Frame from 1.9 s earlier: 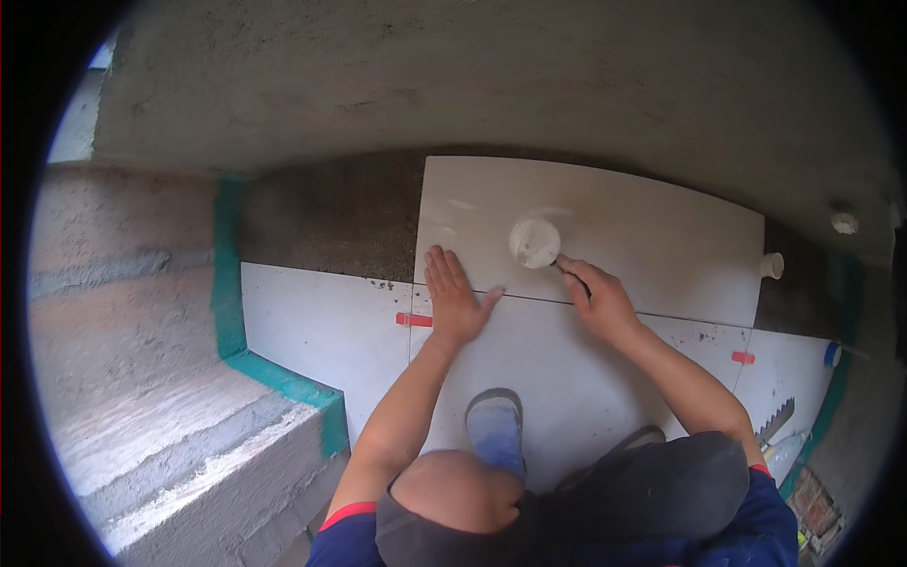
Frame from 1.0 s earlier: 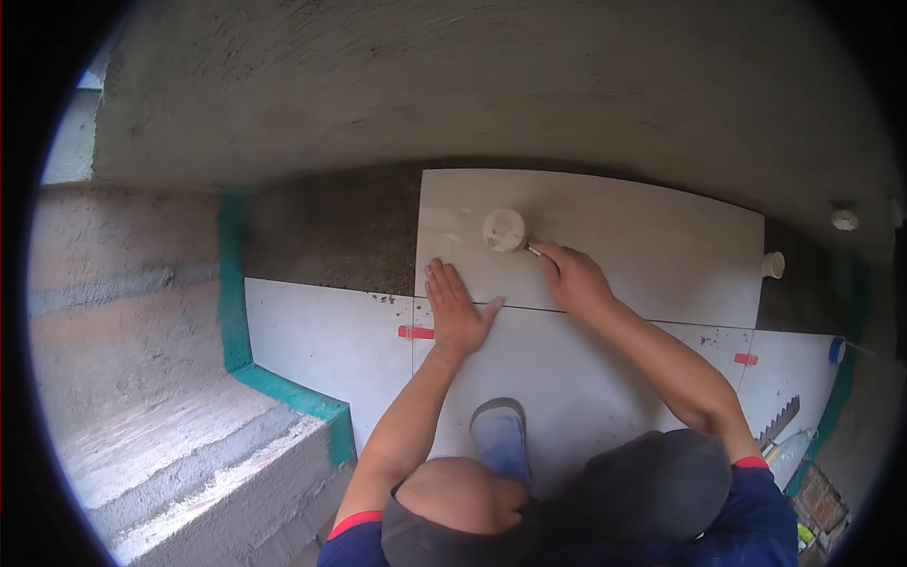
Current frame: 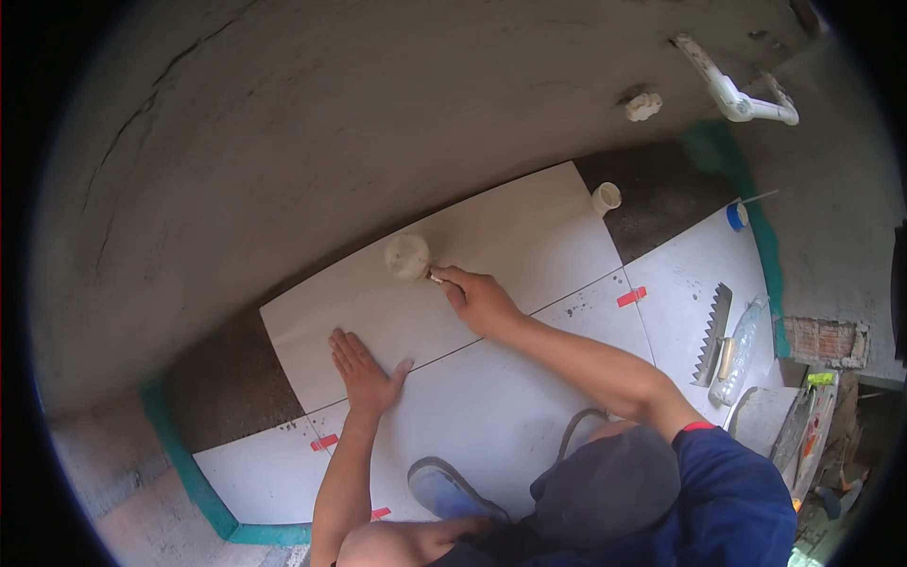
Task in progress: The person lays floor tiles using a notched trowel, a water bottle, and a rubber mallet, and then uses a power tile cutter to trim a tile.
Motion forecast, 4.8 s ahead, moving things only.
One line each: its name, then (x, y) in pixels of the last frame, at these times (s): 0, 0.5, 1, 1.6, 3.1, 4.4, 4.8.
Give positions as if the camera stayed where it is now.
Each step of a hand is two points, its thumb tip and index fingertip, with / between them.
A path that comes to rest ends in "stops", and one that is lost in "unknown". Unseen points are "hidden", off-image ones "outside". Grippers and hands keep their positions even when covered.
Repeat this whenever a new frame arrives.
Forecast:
white rubber mallet: (419, 265) (456, 265) (504, 261) (536, 249) (576, 265) (395, 332) (470, 397)
right hand: (450, 290)/(436, 275) (483, 286)/(471, 273) (524, 290)/(514, 274) (554, 280)/(546, 261) (589, 299)/(583, 281) (431, 353)/(417, 337) (501, 383)/(499, 368)

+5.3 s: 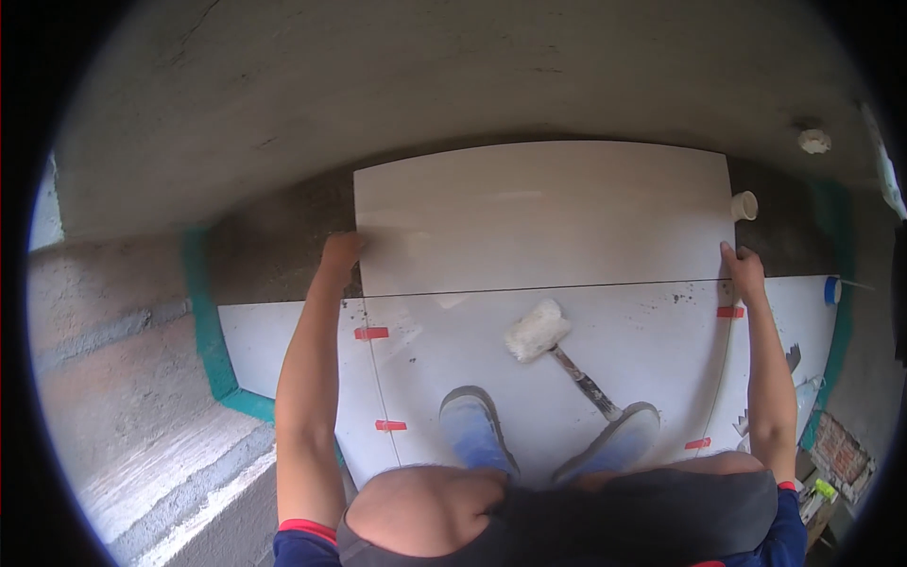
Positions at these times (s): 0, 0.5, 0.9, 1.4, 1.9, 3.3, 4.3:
white rubber mallet: (553, 349) (553, 349) (553, 349) (553, 349) (553, 349) (556, 336) (640, 243)
large white rectangular tile: (548, 217) (548, 218) (546, 217) (546, 218) (552, 216) (573, 217) (573, 217)
left hand: (357, 248)/(359, 253) (371, 245)/(366, 244) (380, 249)/(359, 248) (368, 252)/(352, 243) (368, 252)/(353, 241) (497, 267)/(459, 220) (488, 272)/(454, 221)
right hand: (725, 246)/(733, 261) (726, 246)/(734, 258) (725, 247)/(733, 260) (721, 247)/(731, 261) (718, 249)/(729, 260) (572, 364)/(580, 357) (644, 290)/(649, 256)

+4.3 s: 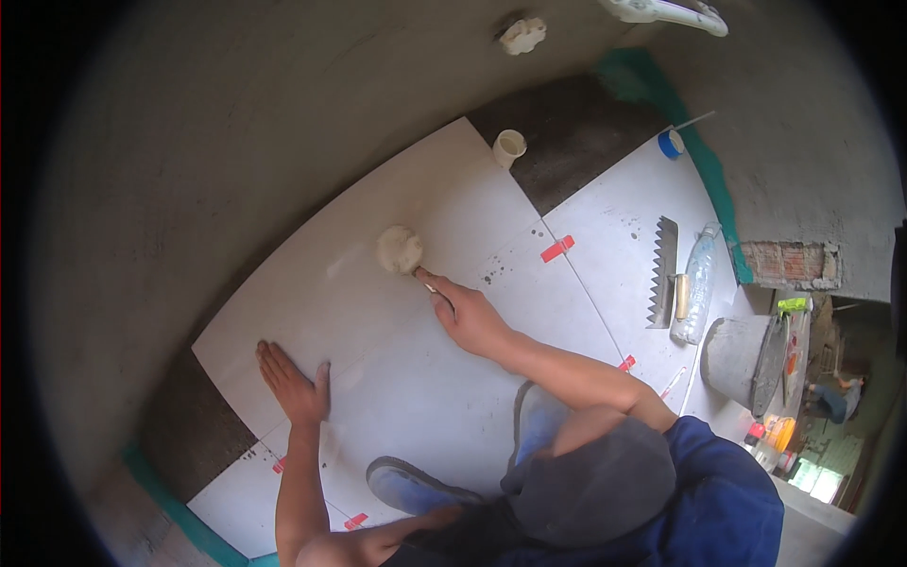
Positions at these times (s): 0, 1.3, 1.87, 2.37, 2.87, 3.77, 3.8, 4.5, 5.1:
white rubber mallet: (411, 264) (457, 203) (466, 207) (491, 215) (524, 222) (603, 261) (603, 263) (612, 273) (613, 268)
right hand: (439, 302)/(423, 270) (481, 244)/(473, 213) (493, 254)/(485, 220) (513, 259)/(509, 228) (544, 260)/(543, 243) (607, 273)/(610, 265) (606, 275)/(608, 266) (616, 276)/(612, 274) (615, 276)/(614, 264)

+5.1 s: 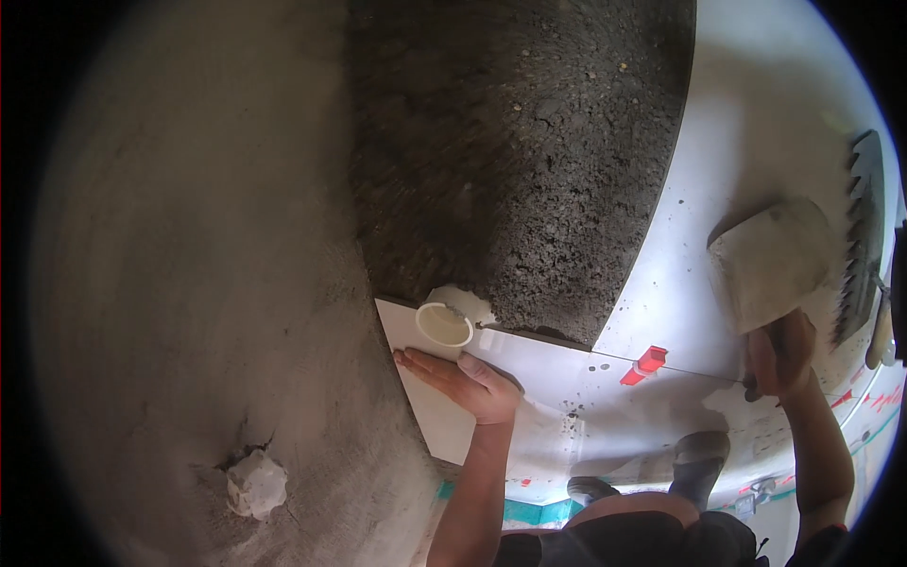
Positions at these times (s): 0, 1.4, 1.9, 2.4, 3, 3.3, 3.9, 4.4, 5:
white rubber mallet: (769, 288) (773, 252) (767, 242) (542, 438) (489, 426) (496, 406) (463, 468) (485, 473) (483, 476)
left hand: (467, 356)/(410, 352) (469, 346)/(410, 345) (468, 345)/(412, 345) (535, 427)/(480, 427) unknown
right hand: (767, 330)/(766, 300) (768, 312)/(764, 289) (761, 291)/(757, 279) (589, 458)/(572, 433) (539, 439)/(516, 421) (551, 420)/(527, 403) (499, 479)/(476, 473) (504, 480)/(491, 474) (503, 481)/(490, 476)

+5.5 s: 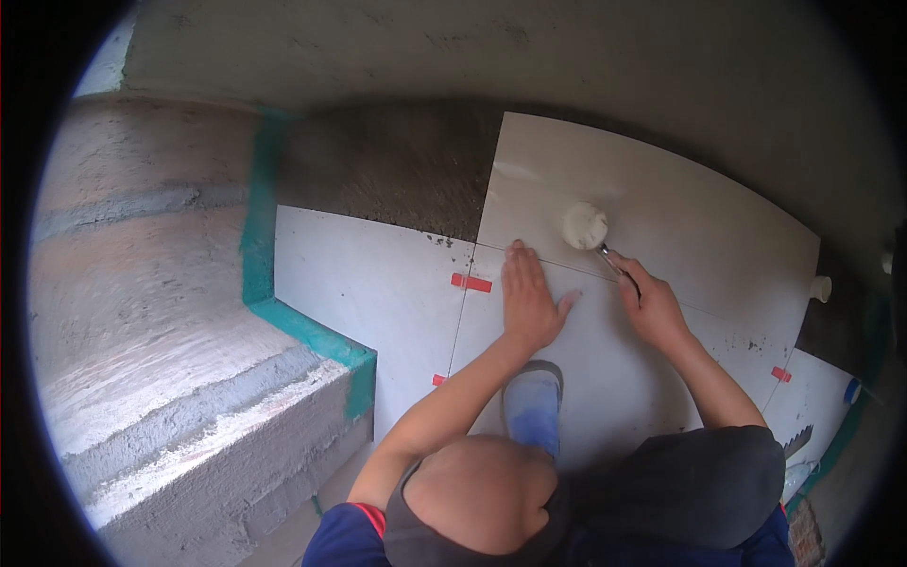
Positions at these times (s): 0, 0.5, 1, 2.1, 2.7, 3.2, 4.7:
white rubber mallet: (595, 240) (605, 235) (578, 234) (733, 266) (764, 294) (768, 300) (805, 376)
right hand: (625, 281)/(616, 258) (631, 286)/(621, 264) (608, 277)/(597, 252) (735, 321)/(744, 295) (757, 350)/(766, 325) (763, 352)/(772, 329) (792, 406)/(793, 404)

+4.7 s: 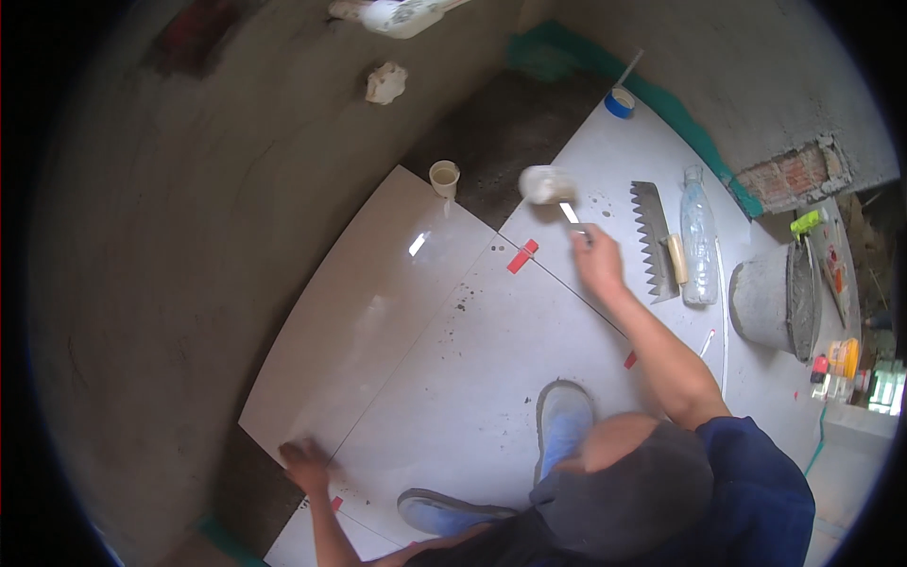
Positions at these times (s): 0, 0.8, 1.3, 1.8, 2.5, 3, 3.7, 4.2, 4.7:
white rubber mallet: (558, 200) (629, 205) stops
large white rectangular tile: (357, 316) (371, 324) (376, 324) (375, 324) (384, 343) (497, 423) (478, 360) (479, 370) (484, 394)
left hand: (311, 446)/(287, 442) (276, 456)/(276, 460) (281, 454)/(279, 460) (275, 451)/(280, 457) (270, 477)/(278, 477) (280, 552)/(277, 532) (279, 499)/(276, 475) (281, 500)/(276, 475) (276, 514)/(270, 485)
right hand: (575, 238)/(578, 231) (451, 174)/(461, 161) (458, 179)/(467, 166) (478, 220)/(501, 226) (494, 221)/(515, 232) (627, 247)/(610, 259) (644, 161)/(589, 124) (617, 169)/(551, 159) (604, 188)/(555, 193)

